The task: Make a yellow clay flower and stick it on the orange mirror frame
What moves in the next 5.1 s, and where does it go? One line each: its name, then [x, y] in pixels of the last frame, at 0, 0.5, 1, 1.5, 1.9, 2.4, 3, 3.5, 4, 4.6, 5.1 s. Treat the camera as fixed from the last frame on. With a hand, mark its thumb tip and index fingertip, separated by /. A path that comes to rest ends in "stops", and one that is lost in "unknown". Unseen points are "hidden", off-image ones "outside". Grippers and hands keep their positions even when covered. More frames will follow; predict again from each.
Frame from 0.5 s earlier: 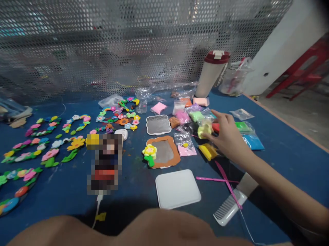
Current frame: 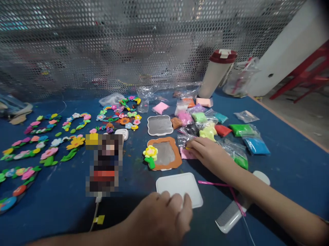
small yellow clay piece: [187, 148] [193, 154] [182, 183] [189, 183] [194, 182] [201, 182] hidden hidden [203, 171] [201, 173] [199, 180]
white rectangular box lid: [179, 189] [179, 189] [178, 188] [177, 189] [180, 192] [189, 178] [183, 191] [183, 187] [190, 169] [188, 173] [185, 177]
small green clay piece: hidden hidden hidden hidden hidden [173, 199] hidden hidden [162, 192] [167, 202] [172, 211]
left hand: [188, 223]/[188, 198] [178, 211]/[176, 180] [170, 206]/[170, 185] [168, 213]/[175, 197] [167, 213]/[177, 210] [166, 200]/[169, 198] [172, 216]/[186, 187] [177, 215]/[188, 208] [166, 194]/[178, 187] [149, 194]/[159, 196] [167, 215]/[177, 214]
right hand: [190, 148]/[188, 152] [195, 152]/[194, 157] [185, 184]/[175, 187] [184, 212]/[170, 194] [185, 218]/[170, 187] [197, 195]/[183, 168] [191, 207]/[177, 177] [190, 206]/[176, 171] [194, 184]/[186, 159] [190, 190]/[183, 163] [190, 196]/[182, 171]

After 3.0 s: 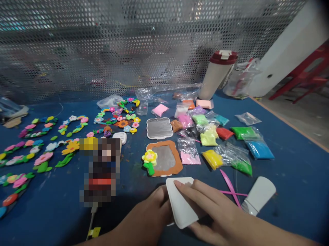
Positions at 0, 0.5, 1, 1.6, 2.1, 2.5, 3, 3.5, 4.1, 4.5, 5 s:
small yellow clay piece: hidden hidden [206, 181] [204, 182] [202, 190] [196, 198] [194, 182] [186, 192] [176, 171] [173, 166] [177, 173]
white rectangular box lid: [184, 202] [185, 199] [192, 178] [189, 183] [186, 186] [181, 198] [179, 196] [182, 198] stops
small green clay piece: hidden hidden [161, 202] [167, 214] [172, 225] hidden hidden hidden hidden hidden hidden
left hand: [172, 228]/[187, 196] [177, 227]/[189, 219] [166, 205]/[179, 197] [147, 204]/[158, 206] [167, 229]/[178, 228] [171, 208]/[179, 196] [156, 184]/[156, 193] [182, 204]/[169, 204] [181, 174]/[187, 168] [183, 170]/[184, 166] [186, 173]/[184, 170]
right hand: [192, 219]/[178, 186] [191, 218]/[176, 180] [196, 193]/[187, 167] [192, 200]/[184, 171] [191, 207]/[183, 179] [185, 221]/[179, 188] [188, 187]/[187, 185] [186, 196]/[188, 203] [194, 190]/[197, 177] [197, 171]/[196, 172] [199, 170]/[193, 174]

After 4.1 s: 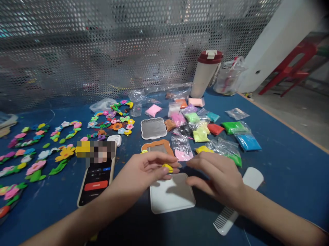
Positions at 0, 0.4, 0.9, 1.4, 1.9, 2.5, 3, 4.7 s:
small yellow clay piece: [168, 168] [165, 164] [169, 170] [165, 168] [172, 182] [173, 182] [153, 158] [177, 192]
left hand: [172, 171]/[178, 164] [174, 167]/[175, 162] [176, 169]/[175, 166] [172, 161]/[173, 177] [183, 184]/[178, 186] [182, 188]/[182, 182] [164, 157]/[161, 165] [177, 199]/[172, 194]
right hand: [184, 184]/[188, 172] [188, 166]/[187, 167] [190, 165]/[185, 169] [189, 166]/[185, 169] [188, 165]/[183, 168] [178, 206]/[173, 185] [182, 217]/[166, 192] [237, 176]/[257, 195]

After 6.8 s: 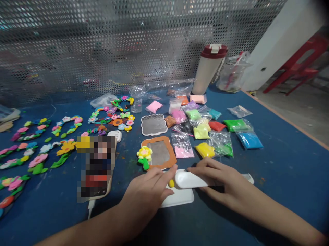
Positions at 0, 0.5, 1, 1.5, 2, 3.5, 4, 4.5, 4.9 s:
white plastic comb: [214, 180] [200, 179] [195, 176] [195, 176] [195, 178] [195, 181] [198, 175] [195, 180] [194, 181]
left hand: [170, 188]/[175, 169] [163, 196]/[167, 184] [166, 198]/[176, 188] [165, 194]/[176, 186] [162, 198]/[166, 203] [157, 182]/[158, 189] [160, 182]/[160, 191] [153, 172]/[154, 182] [155, 175]/[154, 186]
right hand: [202, 185]/[186, 175] [191, 188]/[180, 176] [186, 186]/[177, 179] [185, 186]/[176, 179] [186, 188]/[175, 175] [186, 189]/[177, 177] [188, 181]/[182, 168] [186, 188]/[175, 177] [188, 189]/[175, 178]

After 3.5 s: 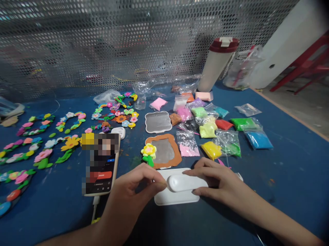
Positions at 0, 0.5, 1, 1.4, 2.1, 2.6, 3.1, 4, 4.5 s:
small yellow clay piece: hidden hidden hidden hidden hidden hidden hidden [180, 163] [175, 172]
white plastic comb: [205, 181] [208, 176] [204, 180] [204, 181] [204, 182] [203, 182] [203, 182] [209, 173] [210, 174]
left hand: [165, 181]/[165, 189] [167, 181]/[167, 190] [160, 171]/[161, 180] [162, 174]/[161, 185] [160, 174]/[161, 188] [160, 174]/[159, 189] [175, 207]/[171, 219] [168, 183]/[167, 201] [176, 182]/[175, 162]
right hand: [192, 188]/[183, 176] [195, 180]/[188, 167] [192, 188]/[180, 176] [194, 189]/[181, 177] [195, 187]/[180, 177] [194, 187]/[181, 177] [196, 189]/[177, 177] [204, 172]/[189, 167] [195, 165]/[189, 173]

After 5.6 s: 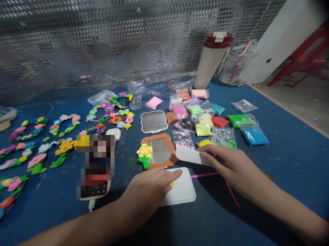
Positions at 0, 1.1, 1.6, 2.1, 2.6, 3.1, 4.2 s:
white plastic comb: [213, 161] [225, 150] [248, 150] stops
thin pink needle tool: [207, 175] [207, 175] [207, 175] [203, 167] [186, 152] [187, 161] [185, 172]
left hand: [168, 185]/[181, 174] [166, 189]/[163, 194] [156, 185]/[161, 192] [165, 189]/[160, 200] [164, 185]/[153, 194] [169, 184]/[156, 192] [171, 183]/[168, 172]
right hand: [201, 153]/[197, 157] [204, 152]/[199, 137] [232, 145]/[230, 140] [217, 171]/[210, 174] [183, 153]/[183, 154] [181, 166]/[180, 171] [182, 177]/[178, 183]

